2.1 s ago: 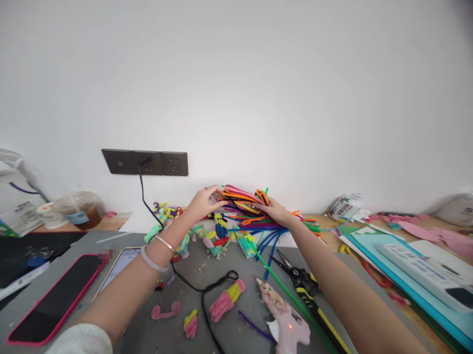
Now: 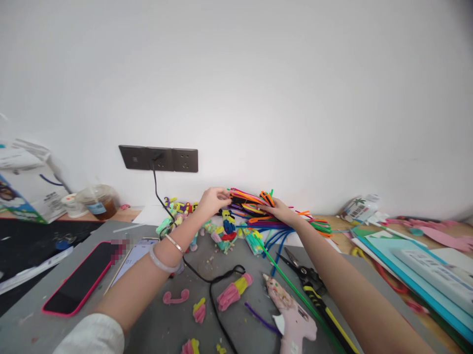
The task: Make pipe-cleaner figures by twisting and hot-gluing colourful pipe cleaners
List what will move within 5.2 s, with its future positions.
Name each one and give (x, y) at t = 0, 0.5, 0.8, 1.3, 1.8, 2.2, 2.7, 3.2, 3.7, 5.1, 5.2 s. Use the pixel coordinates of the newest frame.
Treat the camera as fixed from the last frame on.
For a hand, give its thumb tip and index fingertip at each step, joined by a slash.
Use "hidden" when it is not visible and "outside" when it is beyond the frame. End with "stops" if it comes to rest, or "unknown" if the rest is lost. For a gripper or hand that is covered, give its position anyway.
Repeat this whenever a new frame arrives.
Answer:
bundle of colourful pipe cleaners: (260, 205) (260, 206) (260, 206) (260, 206) (261, 207) (260, 206) (254, 211) (264, 215) (272, 217) stops
yellow pipe cleaner: hidden hidden hidden hidden hidden (234, 200) (152, 147) (240, 210) stops
long pink pipe cleaner: hidden hidden hidden hidden hidden hidden (239, 205) (243, 215) (246, 220) stops
pink hot glue gun: (294, 315) (294, 315) (294, 315) (294, 315) (294, 315) (294, 315) (294, 315) (294, 315) (294, 315) (260, 292) (257, 290)
left hand: (233, 197)/(232, 192) (227, 191)/(224, 187) (224, 193)/(223, 192) (231, 199)/(228, 198) (232, 198)/(230, 197) (223, 196)/(223, 200) (84, 147)/(86, 142) (220, 192)/(218, 192) (179, 233)/(181, 228) (161, 344)/(175, 318) (164, 345)/(178, 315)

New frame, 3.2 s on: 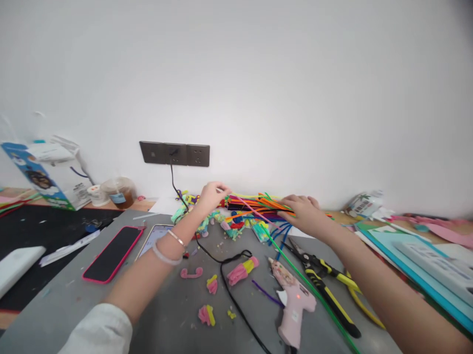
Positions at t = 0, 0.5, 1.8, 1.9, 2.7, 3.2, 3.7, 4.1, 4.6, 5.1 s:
pink hot glue gun: (296, 294) (296, 294) (264, 270) (261, 268) (233, 274) (230, 274) (231, 273) (228, 271) (234, 267) (235, 270)
pink pipe-cleaner piece with curled ends: (191, 274) (191, 274) (191, 274) (191, 274) (192, 275) (192, 275) (192, 274) (194, 274) (197, 269) (200, 264)
left hand: (230, 183)/(228, 184) (197, 214)/(198, 212) (181, 308)/(192, 289) (183, 309)/(194, 287) (187, 297)/(194, 278) (188, 296)/(194, 277) (189, 294)/(195, 276) (188, 294)/(194, 277) (188, 293)/(193, 275) (191, 286)/(194, 257)
right hand: (277, 212)/(275, 206) (359, 295)/(357, 285) unknown

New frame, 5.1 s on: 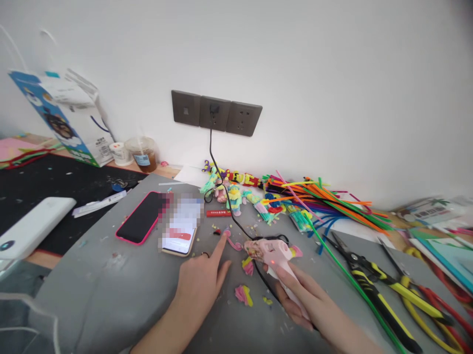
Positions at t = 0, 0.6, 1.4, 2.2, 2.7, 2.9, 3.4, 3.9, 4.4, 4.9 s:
pink hot glue gun: (274, 256) (278, 258) (263, 242) (258, 241) (259, 242) (261, 246) (359, 285) (348, 303) (343, 300) (347, 301)
left hand: (221, 261)/(224, 234) (221, 257)/(229, 238) (214, 263)/(229, 245) (215, 262)/(230, 244) (215, 262)/(230, 244) (216, 262)/(230, 244) (213, 262)/(229, 244) (195, 241)/(197, 241) (193, 235)/(195, 240) (227, 231)/(228, 237)
right hand: (274, 265)/(273, 282) (280, 269)/(283, 290) (264, 249)/(268, 269) (258, 249)/(263, 268) (258, 253)/(268, 274) (259, 257)/(269, 275) (353, 289)/(329, 289) (338, 306)/(322, 295) (336, 307)/(319, 293) (341, 309)/(321, 296)

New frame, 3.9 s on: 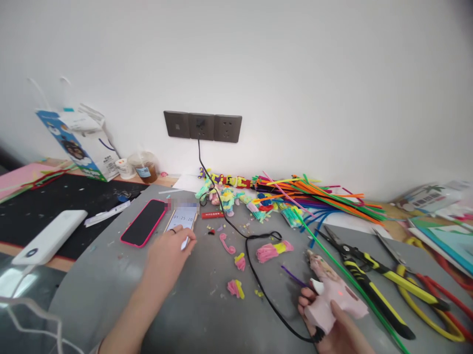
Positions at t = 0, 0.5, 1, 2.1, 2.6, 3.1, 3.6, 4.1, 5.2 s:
left hand: (191, 241)/(193, 241) (189, 236)/(192, 241) (220, 230)/(221, 236) (204, 222)/(206, 225) (223, 223)/(223, 226) (222, 223)/(222, 228) (232, 244)/(232, 252) (232, 243)/(233, 249) (207, 246)/(199, 256)

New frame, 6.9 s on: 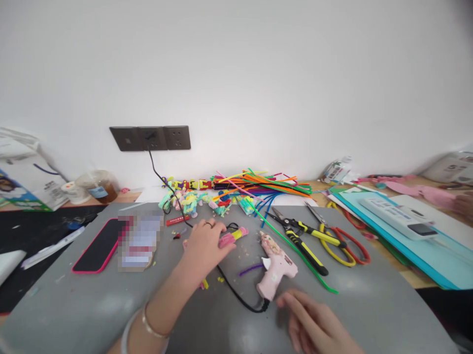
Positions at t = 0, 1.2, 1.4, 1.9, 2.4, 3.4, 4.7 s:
pink hot glue gun: (278, 264) (281, 246) (284, 236) (258, 239) (252, 241) (267, 238) (260, 264)
pink and yellow pipe-cleaner figure body: (232, 237) (189, 234) (197, 233) (206, 237) (208, 241) (204, 240) (156, 236)
left hand: (228, 243)/(224, 236) (188, 239)/(196, 240) (192, 239)/(203, 241) (206, 249)/(207, 244) (207, 253)/(209, 247) (202, 251)/(205, 246) (154, 247)/(159, 240)
right hand: (274, 286)/(276, 312) (269, 259)/(279, 278) (272, 255)/(275, 261) (255, 253)/(244, 263) (240, 256)/(247, 283) (255, 248)/(259, 271) (188, 242)/(183, 243)

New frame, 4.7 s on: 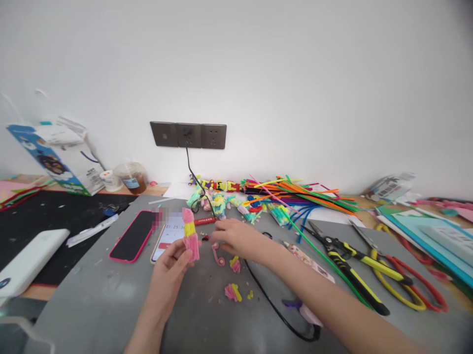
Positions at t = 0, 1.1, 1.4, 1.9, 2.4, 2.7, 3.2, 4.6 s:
pink pipe-cleaner piece with curled ends: (217, 256) (235, 267) (239, 274) (243, 277) (246, 273) (239, 265) (252, 269) (267, 246)
pink and yellow pipe-cleaner figure body: (191, 234) (215, 251) (219, 264) (225, 268) (215, 264) (203, 254) (214, 255) (238, 257)
left hand: (194, 248)/(193, 240) (212, 268)/(220, 257) (217, 286)/(228, 267) (221, 293)/(232, 274) (211, 284)/(221, 270) (200, 270)/(210, 259) (212, 272)/(220, 263) (242, 272)/(235, 266)
right hand: (218, 245)/(213, 245) (243, 265)/(238, 269) (249, 272)/(243, 275) (252, 279)/(248, 283) (256, 277)/(240, 253) (266, 262)/(273, 260) (268, 265)/(275, 273) (284, 246)/(288, 256)

